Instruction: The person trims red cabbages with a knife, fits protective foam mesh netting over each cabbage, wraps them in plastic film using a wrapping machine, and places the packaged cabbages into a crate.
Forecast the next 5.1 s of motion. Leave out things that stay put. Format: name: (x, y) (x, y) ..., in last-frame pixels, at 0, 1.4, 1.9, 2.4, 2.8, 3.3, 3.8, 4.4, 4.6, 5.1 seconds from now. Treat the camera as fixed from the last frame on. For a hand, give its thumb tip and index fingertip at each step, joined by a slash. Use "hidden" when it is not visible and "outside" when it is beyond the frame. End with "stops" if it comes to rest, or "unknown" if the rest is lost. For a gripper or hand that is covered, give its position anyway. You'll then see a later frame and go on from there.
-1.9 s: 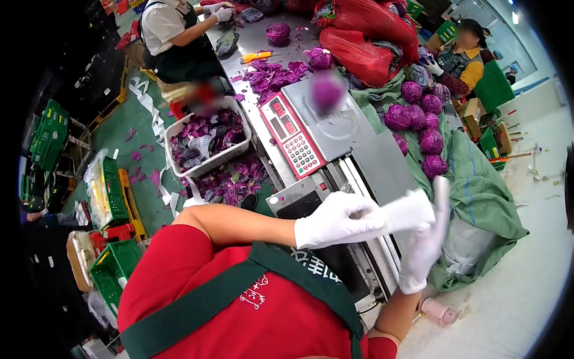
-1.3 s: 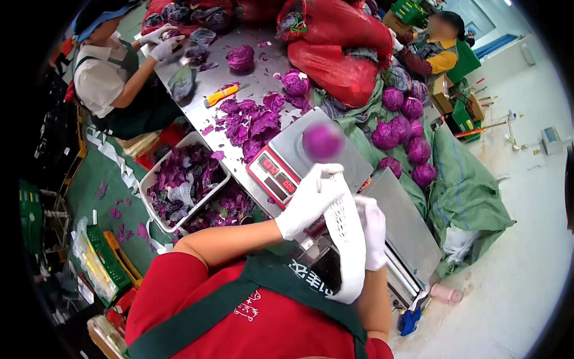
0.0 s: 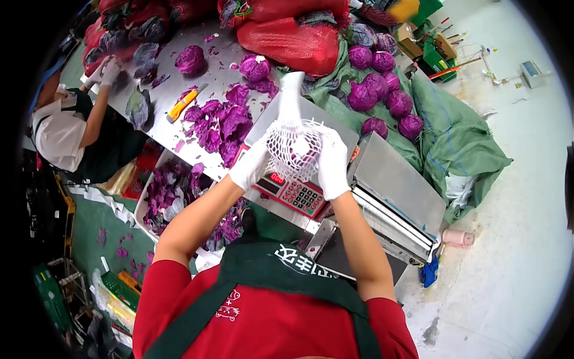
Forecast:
red cabbage: (294, 151) (420, 213) stops
white foam net sleeve: (294, 146) (420, 212) stops
red cabbage: (255, 68) (253, 66) (321, 127) (315, 138) stops
white foam net sleeve: hidden hidden hidden hidden (459, 176) (476, 206) (423, 250) (398, 271) (412, 245) (319, 166)
left hand: (280, 132)/(293, 129) (261, 69)/(251, 50) (320, 142)/(335, 109) (321, 155)/(315, 118) (315, 144)/(301, 116) (431, 225)/(433, 219) (437, 252)/(440, 227) (413, 251)/(410, 248) (380, 230)/(377, 229) (296, 151)/(295, 152)
right hand: (322, 131)/(313, 129) (433, 202)/(431, 195) (453, 207)/(450, 204) (451, 181)/(451, 179) (453, 187)/(454, 185) (479, 218)/(479, 216) (434, 257)/(436, 255) (415, 258)/(412, 238) (377, 235)/(373, 227) (347, 166)/(347, 165)

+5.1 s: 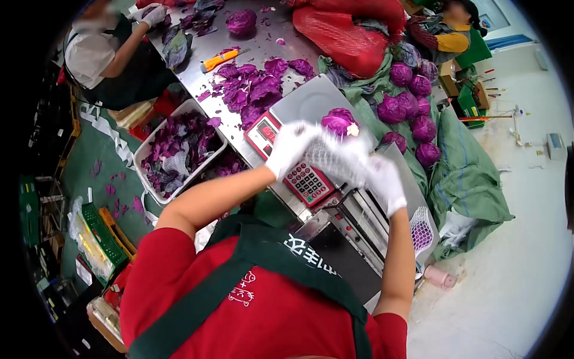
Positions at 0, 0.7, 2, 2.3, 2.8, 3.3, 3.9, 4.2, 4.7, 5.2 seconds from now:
red cabbage: (419, 233) (419, 233) (419, 233) (419, 233) (419, 233) (419, 235) (449, 251) (431, 255) (425, 248) (425, 248)
white foam net sleeve: (420, 232) (420, 232) (420, 232) (420, 232) (420, 232) (418, 237) (448, 253) (432, 255) (425, 248) (425, 248)
red cabbage: (339, 126) (321, 195) (339, 137) (325, 123) (352, 138) (347, 124) (431, 220) (421, 234) (418, 230) (418, 230)
white foam net sleeve: (334, 156) (323, 186) (336, 134) (324, 123) (352, 138) (347, 126) (429, 220) (418, 235) (415, 230) (415, 230)
clear plastic film sheet: hidden hidden hidden hidden hidden hidden hidden hidden (391, 252) (415, 266)
left hand: (319, 131)/(317, 133) (316, 142)/(338, 166) (352, 127)/(334, 98) (315, 100)/(305, 86) (258, 98)/(239, 68) (353, 121)/(345, 96) (437, 217)/(440, 196) (419, 239)/(435, 222) (366, 205)/(388, 208) (409, 236)/(399, 239)
right hand: (362, 164)/(361, 163) (372, 176)/(363, 179) (334, 158)/(348, 124) (322, 144)/(327, 103) (436, 226)/(456, 207) (435, 243)/(449, 231) (458, 255)/(458, 247) (436, 256)/(441, 252) (417, 280)/(421, 266) (435, 280)/(433, 282)

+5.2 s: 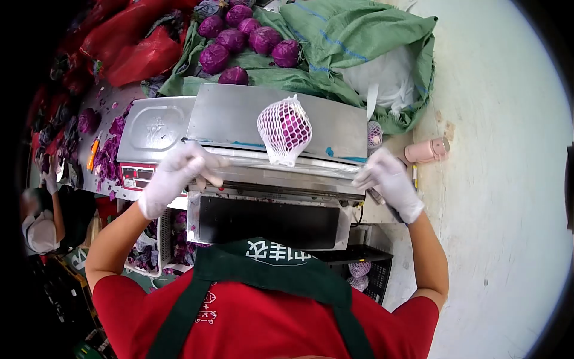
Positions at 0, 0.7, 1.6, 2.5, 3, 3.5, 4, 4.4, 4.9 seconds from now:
red cabbage: (285, 127) (288, 192) (282, 243) (235, 298) (358, 305) (347, 274) (365, 280) hidden hidden
white foam net sleeve: (284, 130) (289, 193) (282, 243) (235, 296) (357, 305) (347, 274) (365, 280) hidden hidden
red cabbage in foam net: (381, 166) (381, 166) (381, 166) (381, 166) (381, 166) (381, 166) (380, 162) (402, 164) (233, 117)
clear plastic film sheet: (285, 174) (280, 191) (281, 244) (238, 292) (353, 302) (343, 272) hidden hidden hidden
left hand: (201, 155)/(210, 166) (284, 159)/(291, 182) (220, 227)/(224, 233) (271, 261)/(271, 257) (343, 277)/(348, 270) (327, 263)/(326, 253) (258, 224)/(260, 217) (261, 204)/(258, 182) (203, 104)/(233, 90)
right hand: (368, 165)/(368, 170) (308, 203)/(295, 195) (342, 239)/(334, 249) (247, 271)/(238, 262) (368, 307)/(359, 293) (348, 269)/(352, 270) (374, 164)/(400, 148) (412, 161)/(410, 155) (387, 131)/(397, 122)

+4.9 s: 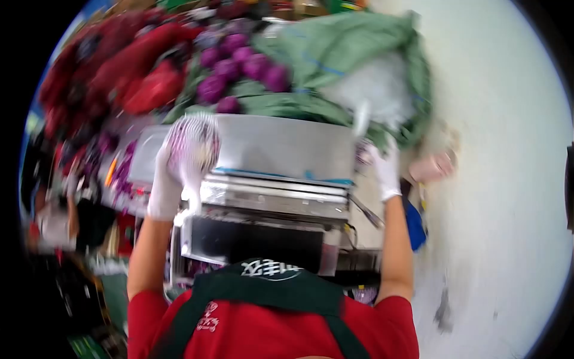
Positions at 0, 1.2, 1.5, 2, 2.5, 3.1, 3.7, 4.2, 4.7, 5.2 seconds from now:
red cabbage: (365, 153) (436, 148) (367, 137) (281, 152) (283, 153) (289, 155) (280, 158) stops
white foam net sleeve: (365, 153) (437, 152) (368, 140) (281, 152) (283, 154) (291, 157) (279, 160) (279, 160) (279, 160) (279, 152)
red cabbage in foam net: (193, 146) (132, 169) (140, 157) (213, 143) (245, 153) (241, 151) stops
clear plastic film sheet: hidden hidden hidden hidden hidden (253, 200) (253, 200) (253, 200) (238, 200) (255, 150)
left hand: (165, 138)/(193, 123) (118, 150)/(102, 134) (159, 164)/(143, 140) (210, 126)/(212, 120) (245, 131)/(250, 125) (174, 182)/(180, 172) (221, 173)/(227, 131) (178, 184)/(194, 174) (173, 180)/(180, 189) (230, 161)/(234, 123)
right hand: (368, 147)/(383, 135) (436, 152)/(431, 136) (350, 141)/(348, 123) (269, 136)/(274, 133) (286, 127)/(281, 127) (343, 197)/(333, 172) (283, 171)/(285, 131) (341, 199)/(319, 177) (322, 200)/(325, 203) (295, 172)/(287, 134)

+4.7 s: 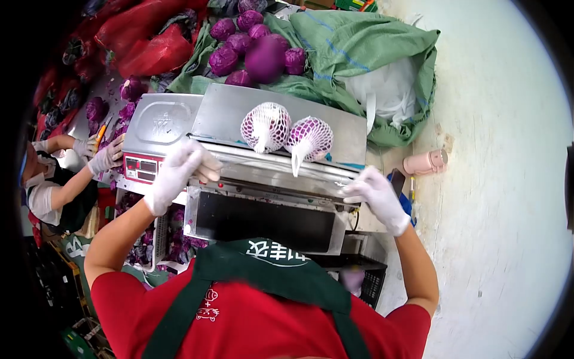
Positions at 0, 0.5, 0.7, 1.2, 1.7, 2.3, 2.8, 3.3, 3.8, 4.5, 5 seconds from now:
red cabbage: (309, 138) (309, 135) (314, 123) (312, 143) (314, 121) (290, 232) (288, 238) (288, 257) (277, 312) (349, 334) (335, 308)
white foam net sleeve: (309, 140) (308, 133) (314, 123) (312, 143) (314, 121) (290, 232) (287, 238) (288, 257) (277, 312) (349, 334) (335, 308)
red cabbage: hidden hidden hidden hidden hidden hidden hidden hidden hidden (346, 290) (344, 278)
white foam net sleeve: hidden hidden hidden hidden hidden hidden hidden hidden hidden (346, 290) (344, 278)
red cabbage in foam net: (266, 127) (268, 124) (272, 107) (268, 127) (276, 111) (250, 227) (244, 229) (249, 254) (230, 300) (348, 318) (334, 293)
clear plastic film sheet: hidden hidden hidden hidden hidden hidden hidden hidden hidden (346, 290) (344, 278)
clear plastic film sheet: (280, 175) (287, 127) (294, 116) (287, 134) (295, 118) (270, 228) (264, 231) (267, 255) (253, 306) (348, 326) (335, 300)
left hand: (201, 149)/(208, 160) (253, 136)/(266, 98) (264, 115)/(266, 100) (239, 103)/(256, 70) (265, 129)/(273, 91) (247, 215)/(256, 226) (198, 215)/(203, 225) (229, 255)/(229, 249) (272, 280)/(287, 247) (344, 291)/(336, 300) (355, 268)/(347, 265)
right hand: (356, 181)/(358, 184) (319, 153)/(318, 116) (325, 133)/(321, 115) (341, 143)/(346, 116) (319, 134)/(328, 108) (308, 221)/(289, 232) (323, 247)/(316, 252) (298, 255)/(295, 267) (282, 258)/(265, 263) (341, 329)/(338, 321) (326, 300)/(321, 295)

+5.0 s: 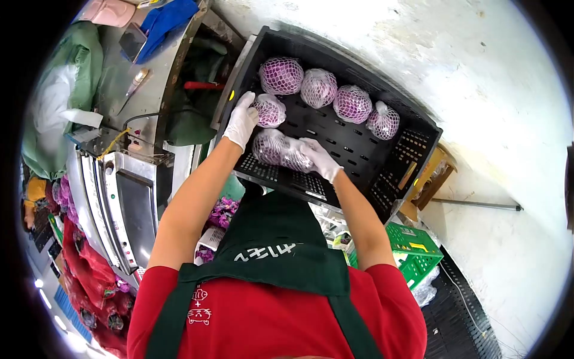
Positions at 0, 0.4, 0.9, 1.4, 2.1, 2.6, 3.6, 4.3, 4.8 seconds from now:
red cabbage: (299, 155) (247, 169) hidden hidden hidden hidden hidden hidden hidden
white foam net sleeve: (299, 155) (247, 169) hidden hidden hidden hidden hidden hidden hidden
red cabbage: (268, 110) (222, 127) hidden hidden hidden hidden hidden hidden hidden
white foam net sleeve: (268, 110) (222, 127) hidden hidden hidden hidden hidden hidden hidden
red cabbage in foam net: (270, 147) (225, 159) hidden hidden hidden hidden hidden hidden hidden
red cabbage: (85, 221) (85, 221) (85, 221) (86, 218) (113, 273) (121, 273) (118, 277) stops
white foam net sleeve: (83, 118) (83, 118) (83, 118) (83, 118) (83, 118) (83, 118) (126, 187) (119, 223) (121, 241)
clear plastic film sheet: (268, 110) (222, 127) hidden hidden hidden hidden hidden hidden hidden
clear plastic film sheet: (284, 151) (237, 165) hidden hidden hidden hidden hidden hidden hidden
left hand: (251, 92)/(256, 95) (217, 175)/(217, 160) (105, 287)/(101, 281) (78, 217)/(82, 227) (102, 281)/(105, 269) (113, 276)/(111, 278) (91, 275)/(88, 269) (117, 294)/(118, 288) (129, 278)/(131, 278)
right hand: (301, 147)/(300, 142) (285, 138)/(286, 123) (141, 147)/(146, 135) (151, 141)/(156, 137) (145, 141)/(149, 139) (65, 118)/(67, 114) (95, 266)/(93, 265) (90, 286)/(96, 285) (104, 259)/(105, 252)

